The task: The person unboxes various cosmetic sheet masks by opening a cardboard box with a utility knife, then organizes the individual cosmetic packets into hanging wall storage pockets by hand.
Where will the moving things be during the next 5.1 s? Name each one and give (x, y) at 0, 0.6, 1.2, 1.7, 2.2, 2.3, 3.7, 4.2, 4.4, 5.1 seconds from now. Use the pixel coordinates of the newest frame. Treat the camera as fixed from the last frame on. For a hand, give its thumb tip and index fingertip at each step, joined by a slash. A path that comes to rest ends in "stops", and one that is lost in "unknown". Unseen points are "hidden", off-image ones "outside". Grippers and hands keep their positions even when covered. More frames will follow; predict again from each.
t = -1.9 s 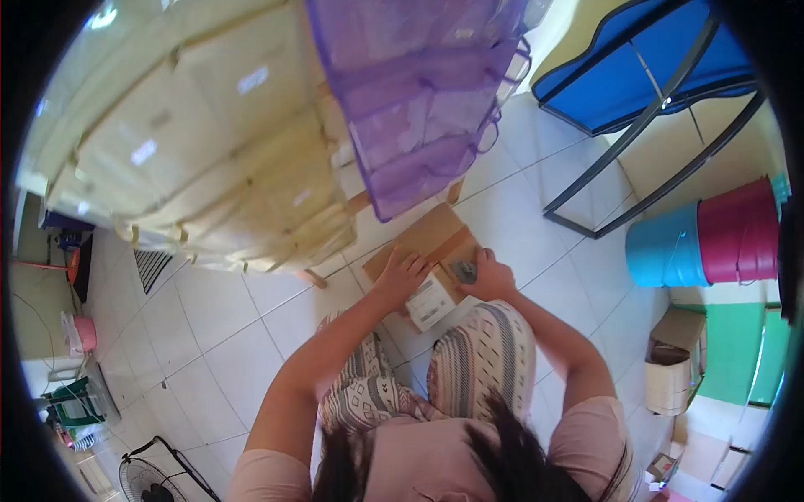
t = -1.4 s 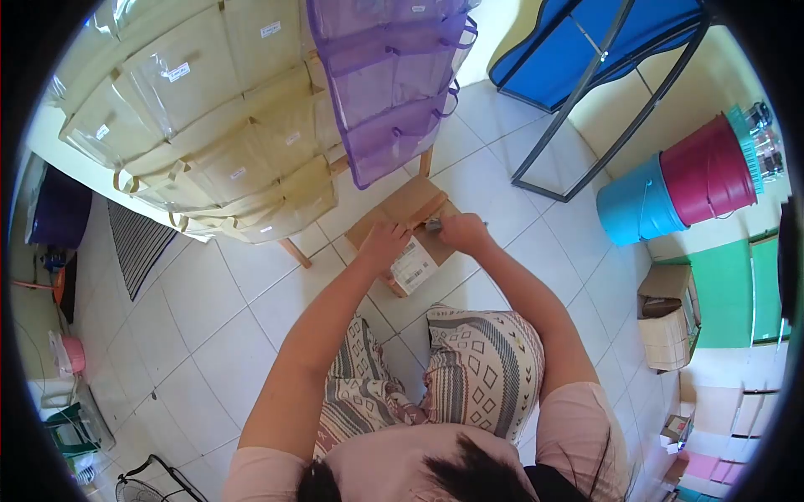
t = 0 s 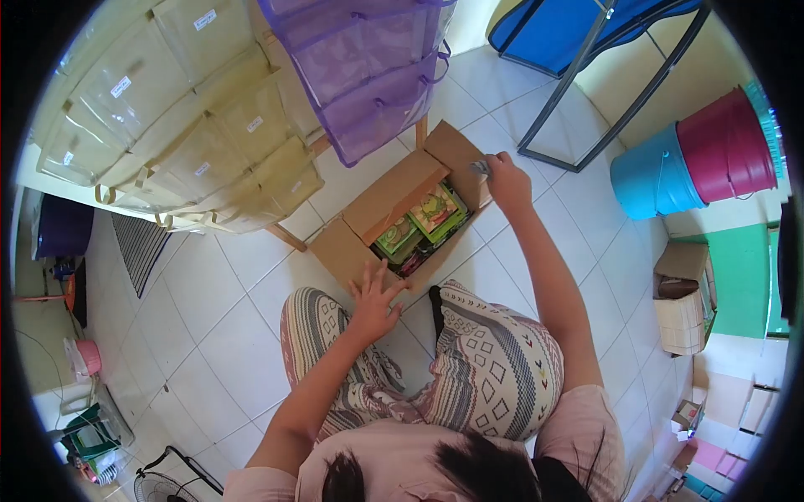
gray cloth: (481, 167) (474, 223) (466, 263) (463, 248) (462, 252) (463, 256) (451, 248) (426, 292) stops
left hand: (399, 308)/(405, 285) (379, 310)/(393, 294) (391, 241)/(394, 227) (371, 231)/(373, 202) (362, 198)/(364, 180) (363, 201)/(366, 185) (395, 276)/(393, 271) (396, 269)/(391, 267) (393, 263)/(391, 260) (399, 270)/(398, 266)
right hand: (487, 177)/(488, 161) (474, 230)/(478, 223) (474, 272)/(467, 244) (471, 253)/(467, 239) (468, 257)/(467, 241) (469, 261)/(468, 245) (446, 253)/(449, 239) (437, 298)/(421, 274) (441, 301)/(422, 276) (440, 305)/(423, 275)

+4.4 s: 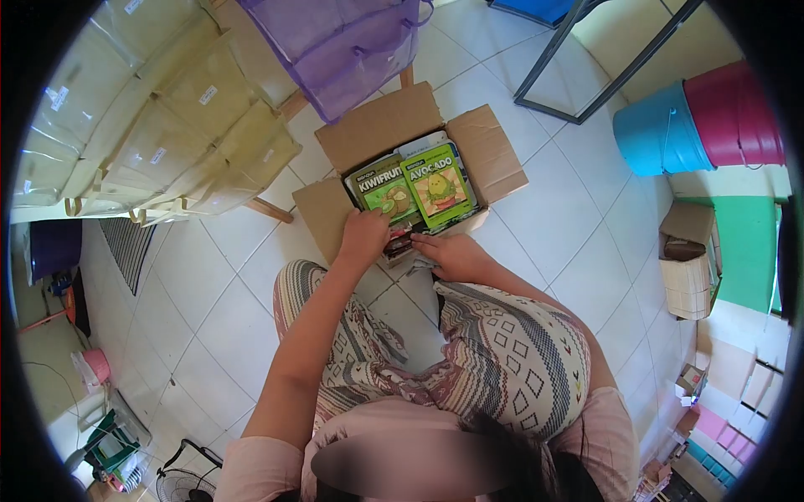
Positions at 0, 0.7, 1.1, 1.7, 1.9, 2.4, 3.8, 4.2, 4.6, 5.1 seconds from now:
gray cloth: (422, 264) (424, 264) (423, 261) (418, 261) (417, 259) (416, 258) (419, 253) (435, 229) (409, 221) (423, 222)
left hand: (385, 231)/(382, 228) (392, 238)/(391, 234) (389, 230)/(386, 227) (387, 228)/(386, 226) (391, 233)/(386, 231) (394, 239)/(389, 231) (398, 248)/(395, 234) (392, 220)/(392, 212) (382, 213)/(404, 211) (389, 219)/(402, 215)
right hand: (440, 270)/(417, 243) (439, 274)/(419, 242) (440, 272)/(420, 243) (434, 269)/(417, 243) (433, 270)/(415, 242) (436, 268)/(415, 241) (430, 263)/(415, 233) (427, 223)/(421, 208) (406, 232)/(406, 206) (423, 224)/(415, 207)

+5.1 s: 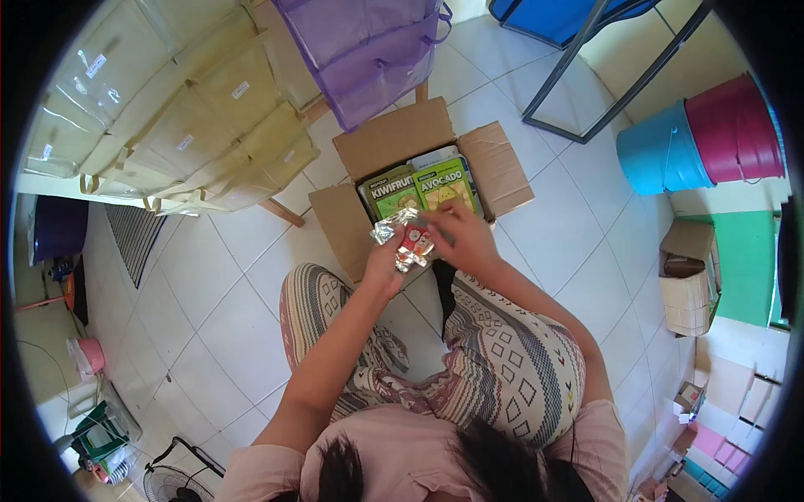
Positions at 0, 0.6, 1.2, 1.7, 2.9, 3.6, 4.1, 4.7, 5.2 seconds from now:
gray cloth: (432, 228) (427, 229) (429, 247) (481, 223) (531, 280) stops
bunch of red and silver sachets with white figure: (404, 240) (400, 227) (408, 234) (402, 230) (438, 218) (419, 205) hidden hidden hidden
left hand: (397, 228)/(410, 224) (396, 227)/(406, 218) (401, 225)/(411, 221) (389, 220)/(400, 213) (434, 241)/(431, 215) (405, 206)/(385, 184) (328, 179)/(323, 158) outside unknown
right hand: (431, 232)/(424, 216) (422, 243)/(419, 216) (429, 263)/(411, 250) (487, 210)/(482, 207) (455, 210)/(448, 202) (450, 208)/(436, 184) unknown

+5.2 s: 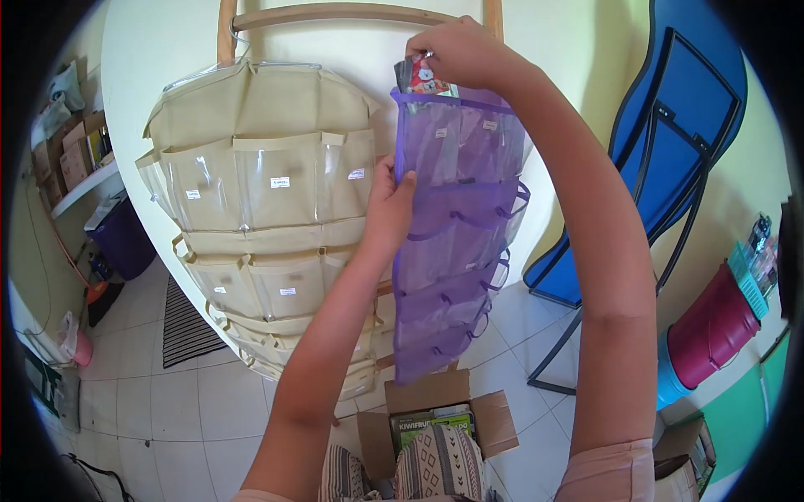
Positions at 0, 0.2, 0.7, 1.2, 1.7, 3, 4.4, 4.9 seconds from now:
bunch of red and silver sachets with white figure: (426, 78) (434, 134) (439, 162) hidden hidden hidden hidden hidden
bunch of red and silver sachets: hidden hidden hidden hidden hidden (413, 456) (421, 458) (430, 461)
right hand: (427, 64)/(419, 59) (445, 99)/(430, 97) (445, 132)/(447, 126) unknown

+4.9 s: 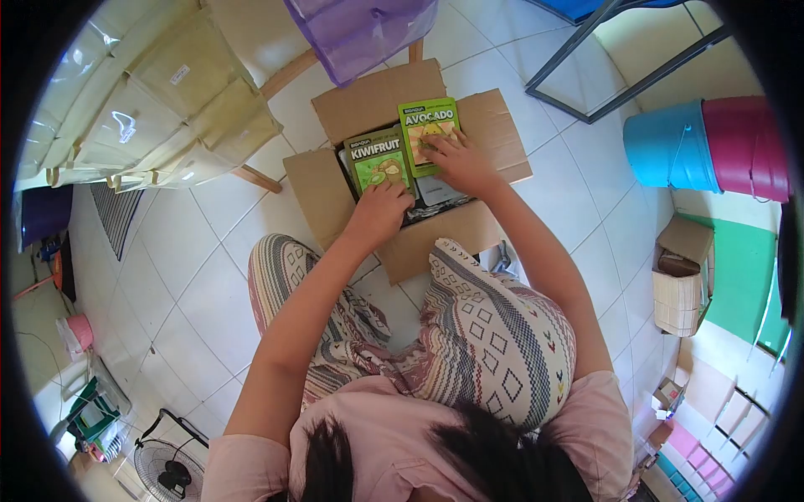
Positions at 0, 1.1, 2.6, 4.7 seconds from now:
green avocado sheet mask pack: (431, 136) (419, 122) stops
left hand: (397, 213)/(406, 209) (410, 216)/(415, 205) (377, 221)/(380, 209) (379, 213)/(377, 199)
right hand: (438, 178)/(423, 150) (444, 183)/(443, 173) (439, 195)/(437, 185) unknown

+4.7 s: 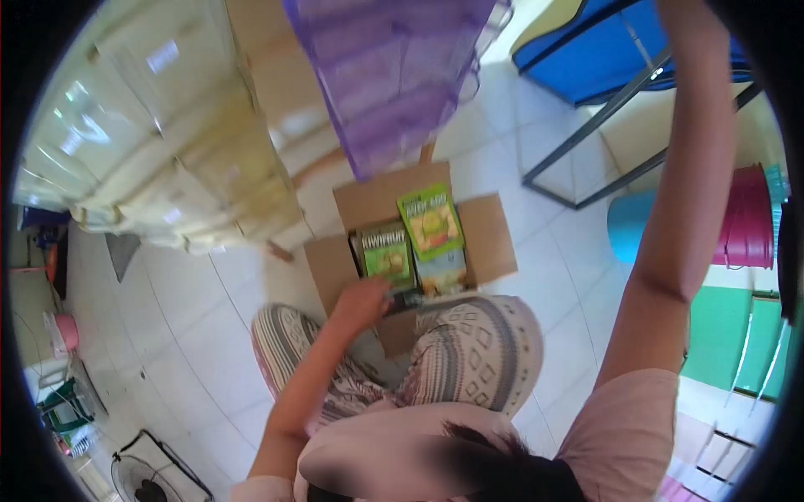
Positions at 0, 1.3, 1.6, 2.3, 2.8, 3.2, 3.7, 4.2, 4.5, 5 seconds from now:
bunch of shiny silver sachets: hidden (415, 288) (416, 288) (413, 288) (412, 290) (420, 276) (415, 270) (397, 264) (383, 264) (492, 29)
left hand: (388, 303)/(387, 290) (400, 288)/(399, 286) (398, 288)/(397, 285) (400, 286)/(399, 284) (400, 290)/(400, 283) (410, 282)/(409, 260) (407, 286)/(414, 269) (360, 256)/(405, 261) (359, 253)/(394, 244) (321, 172)/(343, 170)

